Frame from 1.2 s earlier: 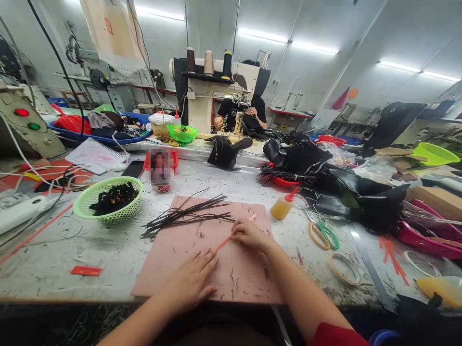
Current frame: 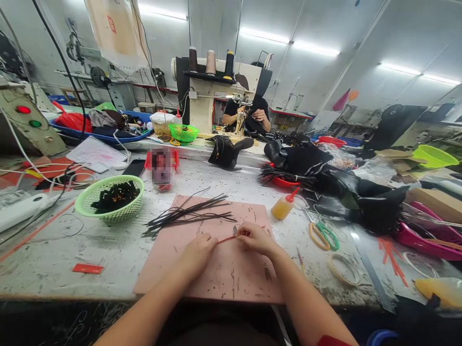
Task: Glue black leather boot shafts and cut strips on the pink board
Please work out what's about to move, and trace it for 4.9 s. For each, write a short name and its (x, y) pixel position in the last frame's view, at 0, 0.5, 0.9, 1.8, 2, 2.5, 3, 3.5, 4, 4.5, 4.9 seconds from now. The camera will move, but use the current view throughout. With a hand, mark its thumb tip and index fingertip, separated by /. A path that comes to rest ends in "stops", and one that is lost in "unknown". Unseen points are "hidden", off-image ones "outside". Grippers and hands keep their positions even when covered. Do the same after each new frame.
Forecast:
single black strip: hidden hidden hidden (222, 240) (222, 243) (222, 245) (226, 247) (226, 246) (228, 249) (227, 248) (228, 244)
left hand: (211, 244)/(216, 247) (213, 252)/(221, 251) (215, 245)/(218, 249) (181, 258)/(185, 262) (185, 270)/(187, 274) (186, 272)/(186, 276) (183, 282)/(181, 282) (179, 282)/(186, 283) (183, 282)/(186, 284) (179, 282)/(183, 286) (182, 278)/(183, 286)
right hand: (242, 237)/(237, 239) (233, 236)/(228, 236) (233, 240)/(227, 237) (258, 213)/(258, 214) (255, 210)/(255, 208) (256, 211)/(256, 210) (258, 216)/(259, 216) (259, 218)/(259, 219) (263, 222)/(259, 221) (263, 221)/(258, 220) (266, 221)/(263, 221)

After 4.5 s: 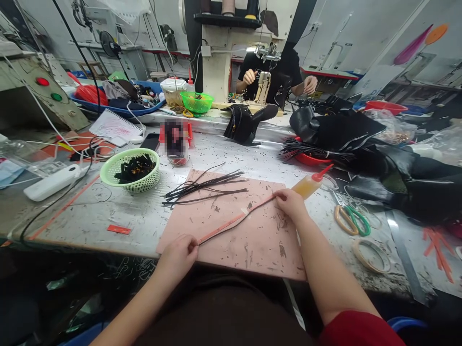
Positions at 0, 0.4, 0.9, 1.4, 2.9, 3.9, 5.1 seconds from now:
single black strip: (238, 222) (240, 218) (241, 218) (240, 220) (228, 215) hidden hidden
left hand: (193, 247)/(196, 251) (195, 244)/(196, 251) (196, 243)/(197, 248) (197, 240)/(197, 245) (191, 238)/(187, 246) unknown
right hand: (279, 198)/(273, 197) (282, 198)/(278, 198) (283, 196)/(280, 195) (277, 190)/(278, 192) (258, 218)/(248, 212) (216, 180)/(212, 173) unknown

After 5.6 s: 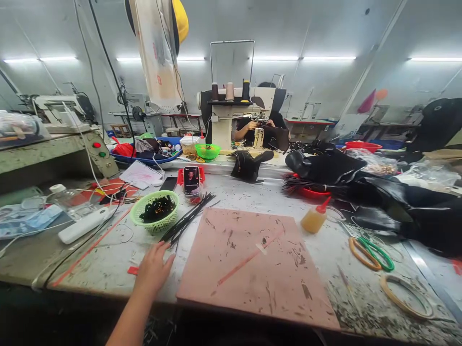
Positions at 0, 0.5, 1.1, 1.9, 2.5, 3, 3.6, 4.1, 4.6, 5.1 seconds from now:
black leather boot shaft: hidden (239, 233) (243, 234) (222, 200) (226, 241) stops
yellow glue bottle with red nozzle: (314, 219) (314, 219) (314, 219) (314, 219) (314, 219) (314, 219) (346, 204) (304, 208) stops
left hand: (170, 252)/(171, 247) (198, 254)/(172, 234) (211, 242)/(218, 229) (235, 241)/(238, 237) (236, 274)/(230, 268) (258, 255)/(259, 238) (264, 236)/(266, 226) stops

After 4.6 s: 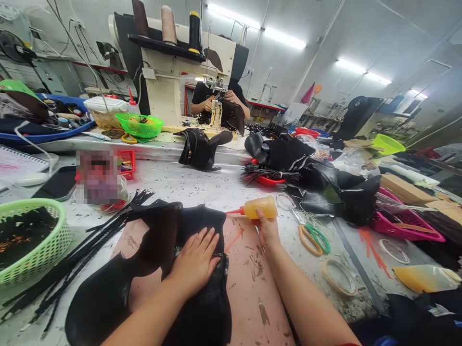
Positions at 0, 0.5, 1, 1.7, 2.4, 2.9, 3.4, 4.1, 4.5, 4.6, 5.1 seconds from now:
yellow glue bottle with red nozzle: (259, 209) (259, 210) (260, 211) (260, 212) (260, 220) (265, 231) (268, 240) (272, 256) (273, 267) (274, 269) (284, 287)
right hand: (257, 208)/(258, 207) (257, 209)/(259, 207) (258, 210)/(260, 207) (258, 212)/(261, 208) (257, 221)/(259, 216) (262, 232)/(263, 227) (265, 242)/(266, 233) (266, 263)/(271, 244) (269, 276)/(273, 252) (270, 279)/(273, 255) (279, 297)/(281, 278)

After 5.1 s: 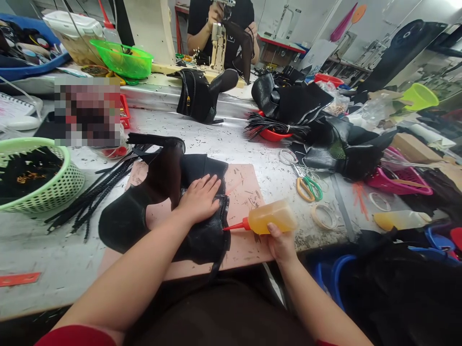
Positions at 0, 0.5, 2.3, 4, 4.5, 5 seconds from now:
black leather boot shaft: (173, 207) (174, 206) hidden (175, 172) (185, 195) (189, 190)
yellow glue bottle with red nozzle: (271, 219) (274, 230) (402, 262) (341, 235) (309, 197) (268, 162)
right hand: (266, 222)/(269, 212) (271, 235)/(271, 218) (441, 280)/(387, 239) (360, 243)/(329, 221) (317, 198)/(299, 191) (266, 162)/(266, 162)

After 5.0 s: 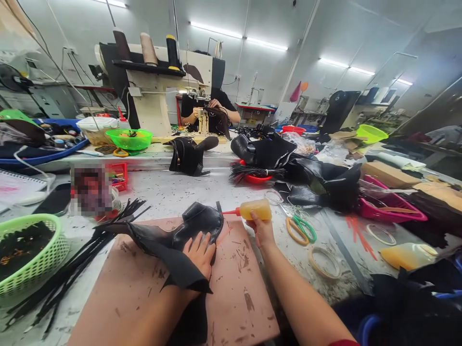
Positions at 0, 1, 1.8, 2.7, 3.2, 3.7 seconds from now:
yellow glue bottle with red nozzle: (254, 210) (256, 220) (257, 223) (254, 226) (251, 229) (254, 236)
right hand: (251, 211)/(253, 210) (252, 220)/(254, 218) (252, 225)/(255, 220) (249, 229)/(254, 223) (245, 234)/(253, 222) (247, 244)/(256, 228)

